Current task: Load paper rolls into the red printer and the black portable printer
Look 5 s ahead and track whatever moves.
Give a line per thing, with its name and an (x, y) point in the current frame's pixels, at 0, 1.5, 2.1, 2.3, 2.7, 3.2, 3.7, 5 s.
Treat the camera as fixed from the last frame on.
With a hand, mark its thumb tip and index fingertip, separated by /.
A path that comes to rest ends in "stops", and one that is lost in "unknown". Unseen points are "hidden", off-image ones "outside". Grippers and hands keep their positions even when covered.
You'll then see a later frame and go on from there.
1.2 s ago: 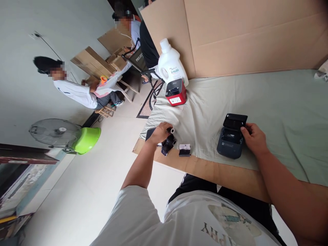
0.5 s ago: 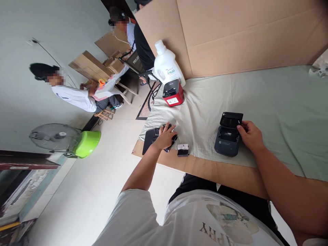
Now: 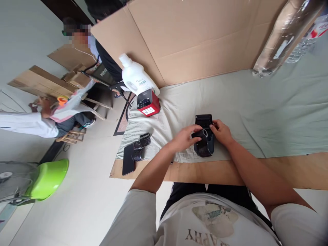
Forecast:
black portable printer: (204, 140) (204, 140) (205, 144) (204, 144) (200, 137) (249, 91) (268, 88) (268, 88)
red printer with black lid: (148, 103) (148, 103) (148, 103) (148, 103) (148, 103) (148, 103) (149, 102) (207, 133)
left hand: (199, 139)/(202, 131) (190, 134)/(189, 133) (202, 141)/(197, 130) (201, 141)/(196, 130) (194, 133)/(188, 127) (177, 147)/(177, 141) (156, 104)/(137, 99) (210, 152)/(196, 135)
right hand: (210, 125)/(210, 123) (209, 127)/(211, 127) (205, 140)/(204, 134) (204, 140)/(203, 133) (203, 135)/(201, 127) (256, 88)/(253, 91) (270, 92)/(278, 96) (224, 110)/(215, 119)

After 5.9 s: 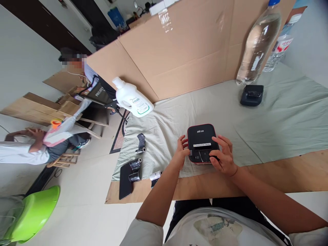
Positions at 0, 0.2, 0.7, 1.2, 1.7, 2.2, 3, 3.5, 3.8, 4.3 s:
black paper roll: hidden hidden hidden (202, 141) (192, 140) (183, 139) (147, 157) stops
black paper roll: (141, 148) (141, 148) (141, 148) (141, 148) (141, 148) (141, 148) (137, 146) (198, 147) (205, 141) (202, 142)
left hand: (188, 153)/(185, 136) (189, 153)/(185, 136) (190, 154)/(189, 135) (189, 149)/(186, 132) (203, 142)/(204, 138) (187, 145)/(187, 136) (141, 149)/(140, 143) (199, 150)/(203, 143) (205, 143)/(206, 139) (196, 129)/(193, 117)
right hand: (211, 156)/(209, 155) (212, 155)/(209, 154) (209, 161)/(208, 156) (219, 151)/(214, 144) (220, 134)/(216, 136) stops

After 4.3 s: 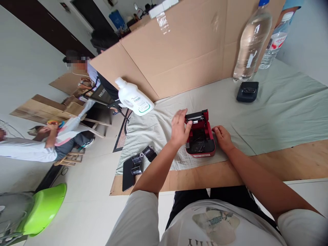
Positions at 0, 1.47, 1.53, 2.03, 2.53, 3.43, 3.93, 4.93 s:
black portable printer: (247, 92) (247, 92) (247, 92) (247, 92) (247, 92) (246, 90) (206, 120) (197, 137)
red printer with black lid: (200, 137) (202, 141) (199, 140) (150, 115) (144, 117) stops
left hand: (191, 123)/(189, 112) (189, 145)/(187, 132) (187, 144)/(185, 132) (141, 114)/(144, 113) (134, 118)/(131, 117) (191, 137)/(192, 137) (195, 136)/(194, 128) (190, 136)/(193, 133)
right hand: (215, 128)/(212, 131) (213, 135)/(209, 133) (212, 136)/(208, 133) (204, 143)/(201, 140) (203, 143)/(201, 142) (232, 96)/(249, 86) (206, 132)/(208, 115) (197, 137)/(201, 123)

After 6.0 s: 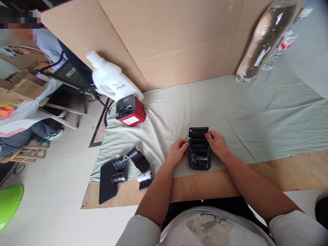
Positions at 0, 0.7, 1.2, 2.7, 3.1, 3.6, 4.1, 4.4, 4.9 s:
white paper roll with dark tail: (145, 178) (145, 178) (145, 178) (200, 152) (201, 148) hidden hidden hidden hidden
black paper roll: (199, 147) (196, 147) (193, 146) (131, 182) stops
left hand: (189, 144)/(189, 144) (198, 148)/(200, 148) (195, 147)/(193, 143) (196, 155)/(197, 151) (197, 152)/(201, 149) (201, 165)/(201, 158) (202, 164)/(196, 148) (178, 158)/(180, 147) (176, 153)/(180, 150)
right hand: (205, 132)/(207, 140) (203, 131)/(202, 137) (204, 132)/(203, 138) (203, 132)/(203, 136) (203, 132)/(202, 136) (204, 138)/(201, 141) (197, 146)/(193, 136) (201, 145)/(200, 133) (191, 165)/(188, 143)

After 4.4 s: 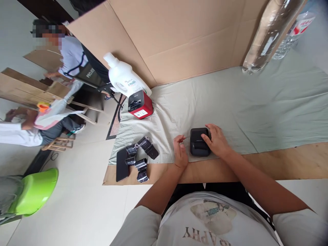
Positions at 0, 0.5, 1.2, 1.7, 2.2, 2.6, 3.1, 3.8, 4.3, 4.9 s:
black portable printer: (200, 141) (201, 138) (258, 82) (260, 84) stops
red printer with black lid: (140, 104) (140, 104) (140, 104) (143, 104) (155, 104) (199, 127) (201, 133) stops
left hand: (182, 144)/(184, 136) (180, 141)/(184, 139) (203, 156)/(206, 145) (148, 101)/(130, 96) (159, 108)/(139, 97) (211, 145)/(188, 123) (190, 143)/(183, 133) (189, 140)/(187, 119) (187, 140)/(186, 123) (200, 129)/(204, 127)
right hand: (203, 134)/(203, 124) (194, 152)/(191, 133) (246, 91)/(258, 78) (236, 129)/(237, 119) (221, 154)/(214, 146) (218, 109)/(208, 114) (216, 114)/(209, 114) (199, 151)/(200, 146) (207, 146)/(205, 140) (220, 122)/(217, 127)

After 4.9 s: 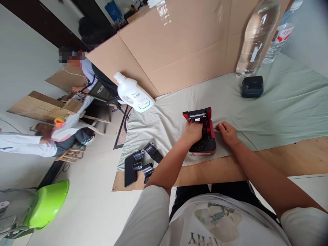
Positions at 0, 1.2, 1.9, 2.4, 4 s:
black paper roll: (150, 149) (150, 149) (146, 151) (202, 134) hidden
left hand: (200, 131)/(203, 129) (159, 143)/(157, 138) (150, 152)/(150, 145) (203, 137)/(206, 131) (186, 141)/(191, 135)

